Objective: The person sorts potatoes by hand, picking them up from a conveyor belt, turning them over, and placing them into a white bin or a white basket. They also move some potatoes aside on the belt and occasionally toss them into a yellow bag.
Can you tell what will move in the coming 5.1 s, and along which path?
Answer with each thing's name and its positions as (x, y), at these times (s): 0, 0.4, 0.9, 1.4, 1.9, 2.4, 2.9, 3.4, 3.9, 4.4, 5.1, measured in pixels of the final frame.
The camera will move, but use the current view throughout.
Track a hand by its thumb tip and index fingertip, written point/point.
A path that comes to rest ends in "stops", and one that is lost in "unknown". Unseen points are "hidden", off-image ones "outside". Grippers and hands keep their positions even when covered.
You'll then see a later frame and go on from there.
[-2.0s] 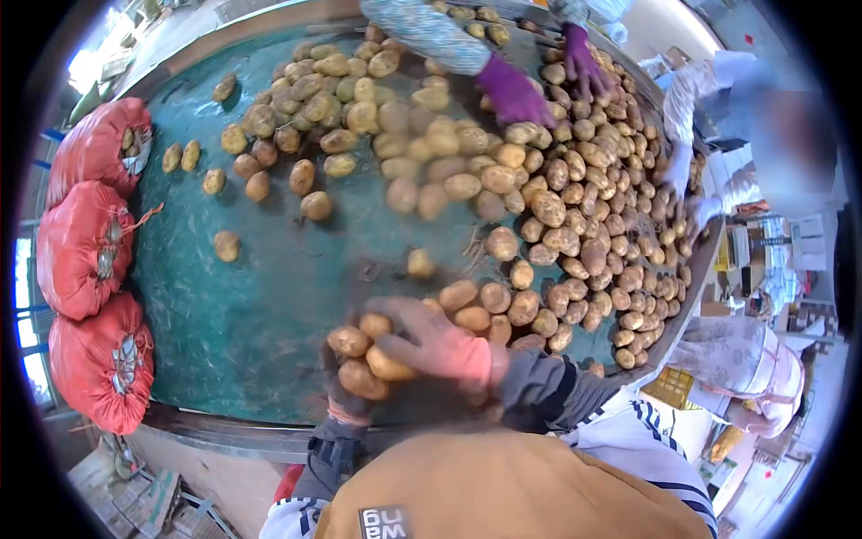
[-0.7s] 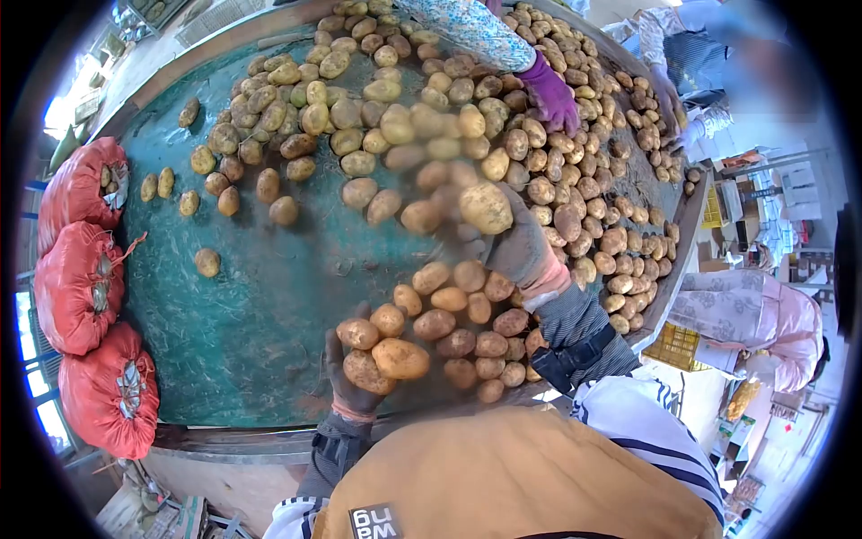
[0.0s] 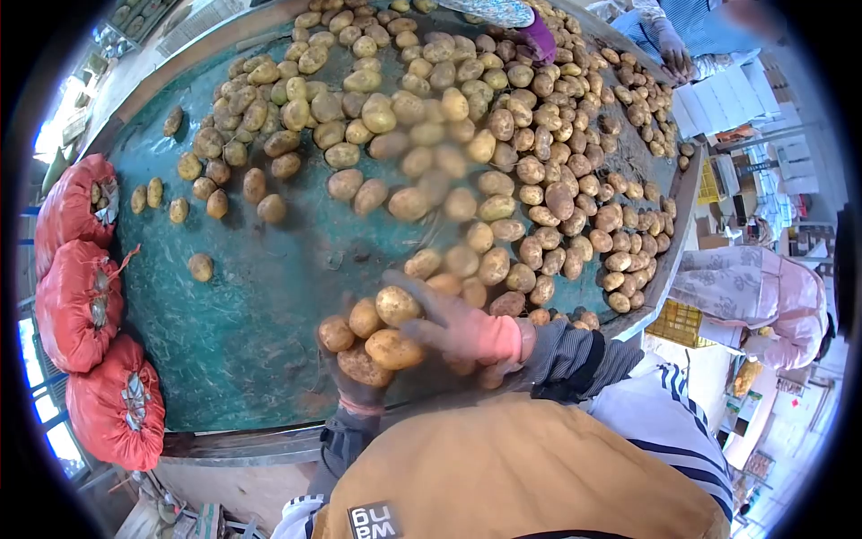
handful of brown potatoes: (372, 337) (370, 332) (361, 330) (352, 330) (325, 372) (247, 394) (226, 389) (227, 394) (232, 398) (226, 389) (212, 384)
pale round potato: (397, 306) (398, 308) (391, 298) (379, 299) (344, 344) (258, 369) (234, 364) (236, 374) (244, 383) (235, 368) (223, 368)
small bunch of tan potatoes: hidden hidden hidden hidden hidden hidden (183, 169) (154, 148) (146, 159) (129, 249) (160, 332)
left hand: (346, 328)/(351, 331) (350, 316)/(356, 318) (342, 315)/(349, 316) (332, 315)/(338, 315) (296, 358)/(303, 356) (222, 392)/(228, 389) (206, 391)/(211, 387) (211, 382)/(216, 377) (217, 373)/(223, 369) (206, 372)/(211, 366) (202, 344)/(209, 337)
right hand: (402, 333)/(392, 276) (410, 340)/(391, 274) (391, 326)/(384, 262) (345, 234)/(326, 208) (316, 211)/(305, 186) (203, 164)/(195, 138) (174, 173)/(185, 146) (143, 165)/(164, 141) (135, 174)/(148, 148) (139, 269)/(126, 251) (151, 298)/(153, 310)

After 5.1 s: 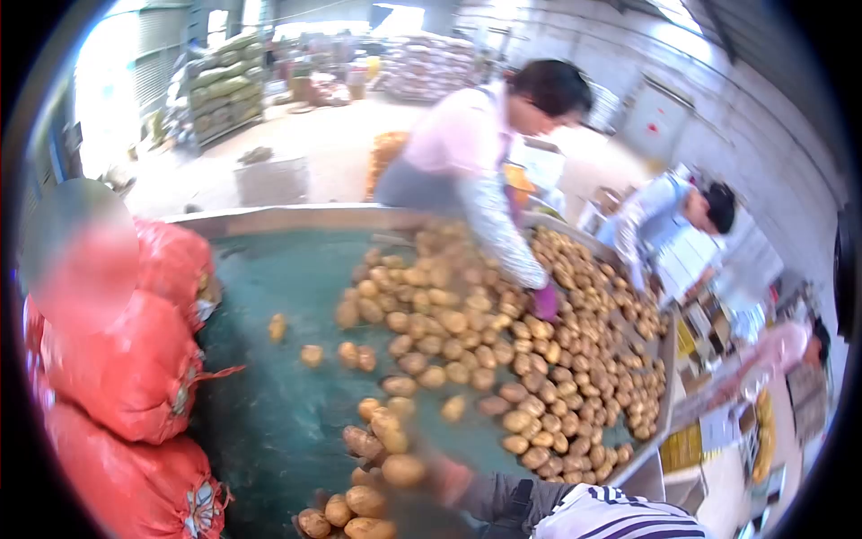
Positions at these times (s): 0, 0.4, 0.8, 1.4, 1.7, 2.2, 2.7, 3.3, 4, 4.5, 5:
handful of brown potatoes: (346, 515) (516, 508) (654, 528) hidden hidden hidden hidden hidden hidden hidden hidden
pale round potato: (366, 501) (536, 500) (655, 538) hidden hidden hidden hidden hidden hidden hidden hidden
small bunch of tan potatoes: (385, 446) (638, 479) outside hidden hidden hidden hidden hidden hidden hidden hidden
handful of greenish-yellow potatoes: hidden hidden hidden hidden hidden hidden hidden hidden (486, 484) (469, 477) (466, 469)
left hand: (344, 477)/(352, 473) (543, 487)/(545, 488) (657, 524)/(652, 528) outside (666, 503)/(654, 523) (551, 509)/(548, 505) (427, 525)/(423, 515) (542, 457)/(529, 449) (468, 474)/(482, 467) (447, 467)/(455, 455) (441, 456)/(457, 442)
right hand: (399, 415)/(368, 428) (654, 471)/(632, 463) outside outside outside (645, 490)/(636, 482) (560, 462)/(559, 443) (562, 389)/(556, 375) (479, 406)/(469, 388) (427, 307)/(421, 300) (473, 405)/(456, 385)

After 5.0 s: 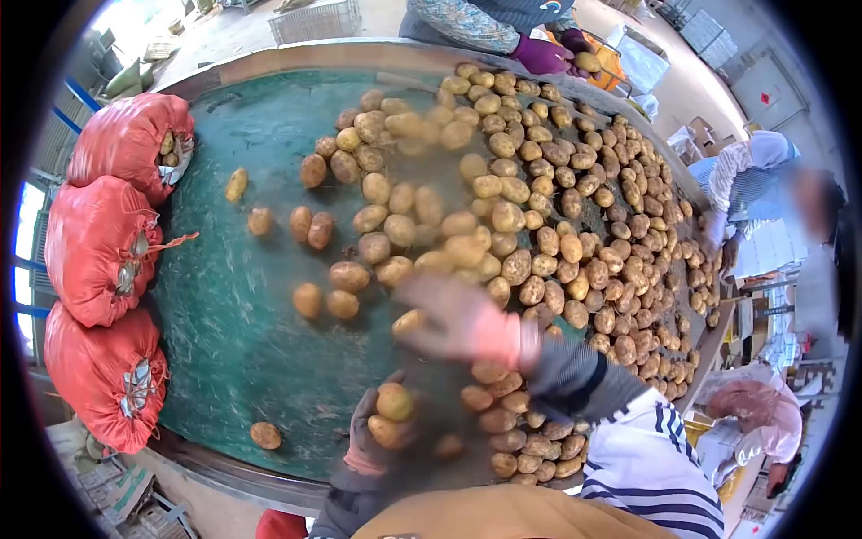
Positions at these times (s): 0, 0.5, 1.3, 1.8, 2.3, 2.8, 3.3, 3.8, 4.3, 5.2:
handful of greenish-yellow potatoes: (392, 415) (374, 416) (351, 410) (362, 417) (353, 407) (370, 407) (410, 462) outside outside outside
yellowish oval potato: hidden hidden hidden hidden hidden (343, 212) (508, 449) outside outside hidden
left hand: (365, 389)/(397, 373) (336, 397)/(381, 382) (311, 399)/(361, 390) (312, 400)/(362, 367) (322, 413)/(359, 371) (326, 412)/(357, 385) (367, 464)/(410, 427) outside outside outside
right hand: (413, 346)/(399, 308) (450, 193)/(445, 171) (386, 114)/(384, 97) (401, 201)/(412, 169) (330, 196)/(323, 172) (349, 200)/(331, 205) (527, 454)/(506, 434) outside/(565, 532) outside outside

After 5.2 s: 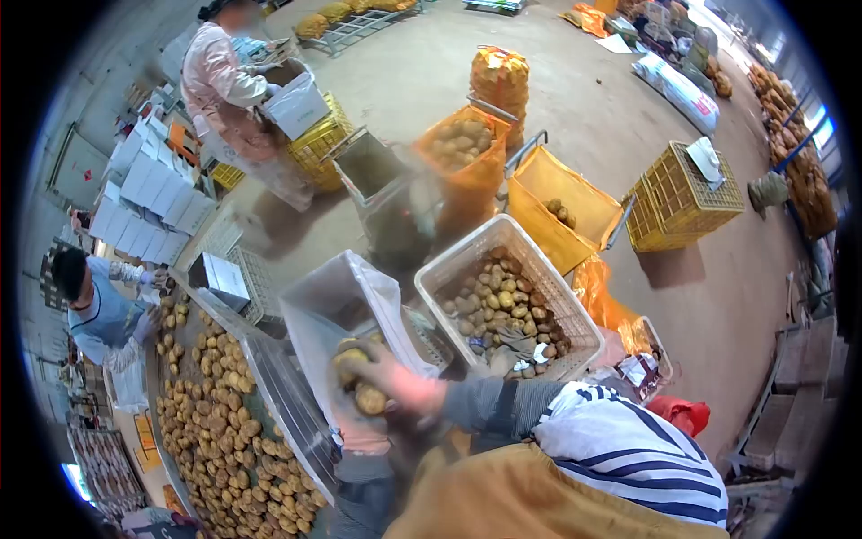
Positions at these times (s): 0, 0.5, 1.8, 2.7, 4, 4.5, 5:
handful of greenish-yellow potatoes: (361, 375) (557, 271) hidden hidden hidden hidden hidden
left hand: (347, 372)/(347, 357) (500, 296)/(504, 285) (335, 534)/(336, 530) (297, 535)/outside outside outside (307, 538)/(310, 531)
right hand: (344, 359)/(342, 351) (561, 258)/(548, 254) (316, 499)/(312, 498) (231, 450)/(217, 447) (342, 382)/(328, 378) (290, 464)/(281, 466) (293, 515)/(275, 518)

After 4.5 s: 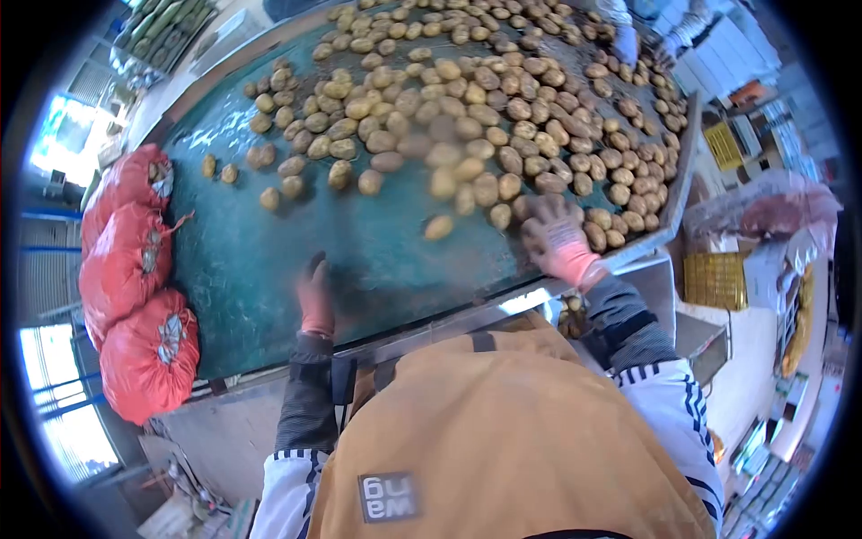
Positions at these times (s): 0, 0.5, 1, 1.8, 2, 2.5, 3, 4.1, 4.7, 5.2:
large round yellow potato: hidden (442, 184) (414, 190) (442, 242) (448, 237) (591, 315) hidden hidden hidden hidden
large round speckled potato: hidden (440, 154) (440, 154) (440, 154) (440, 154) (440, 154) (439, 154) (417, 222) (460, 234) (593, 269)
left hand: (322, 264)/(322, 253) (396, 219)/(402, 215) (415, 206)/(399, 172) (421, 249)/(438, 239) (421, 248)/(435, 239) (401, 236)/(402, 226) (436, 231)/(443, 219) (379, 204)/(396, 202) (436, 248)/(452, 215) (429, 239)/(417, 214)
right hand: (532, 247)/(529, 227) (436, 200)/(429, 162) (423, 205)/(407, 168) (445, 269)/(445, 217) (445, 232)/(444, 219) (587, 308)/(585, 295) (445, 171)/(443, 143) (423, 203)/(412, 208) (468, 270)/(462, 212) (602, 267)/(586, 243)

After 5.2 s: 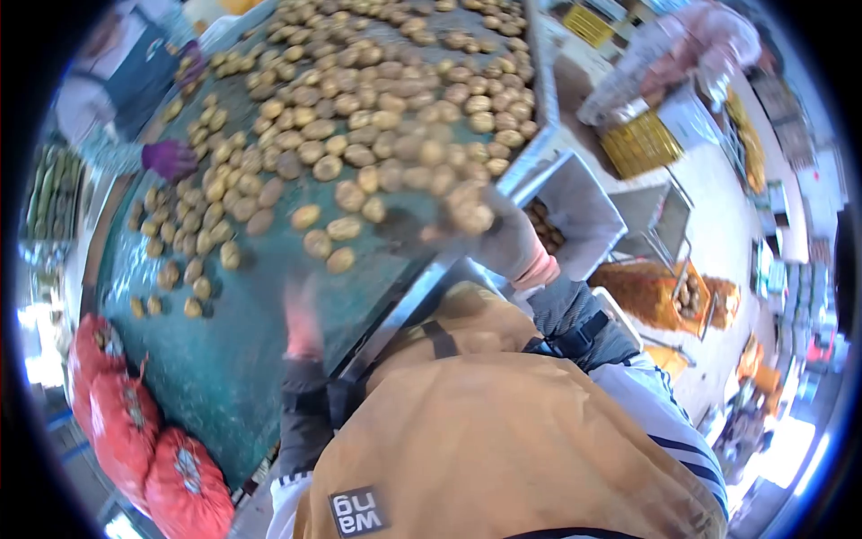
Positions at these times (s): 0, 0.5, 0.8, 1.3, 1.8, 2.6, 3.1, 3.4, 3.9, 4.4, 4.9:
large round speckled potato: (469, 210) (562, 228) hidden hidden hidden hidden hidden hidden hidden hidden hidden
large tan potato: hidden hidden hidden (414, 188) (363, 212) hidden hidden hidden hidden hidden hidden
pale yellow potato: hidden hidden hidden hidden hidden hidden hidden hidden (466, 103) (583, 337) hidden
left hand: (313, 271)/(298, 254) (310, 240)/(310, 233) (340, 230)/(351, 220) (346, 245)/(345, 222) (357, 225)/(340, 192) (272, 272)/(263, 260) (227, 295)/(212, 295) (249, 222)/(234, 222) (308, 262)/(307, 251) (391, 297)/(395, 296) (384, 293)/(387, 293)
right hand: (470, 205)/(448, 191) (570, 210)/(555, 210) (475, 201)/(471, 179) (426, 201)/(399, 175) (382, 218)/(358, 196) (503, 200)/(502, 179) (417, 163)/(415, 155) (469, 132)/(473, 110) (483, 88)/(456, 83) (574, 343)/(584, 325) (659, 324)/(649, 318)

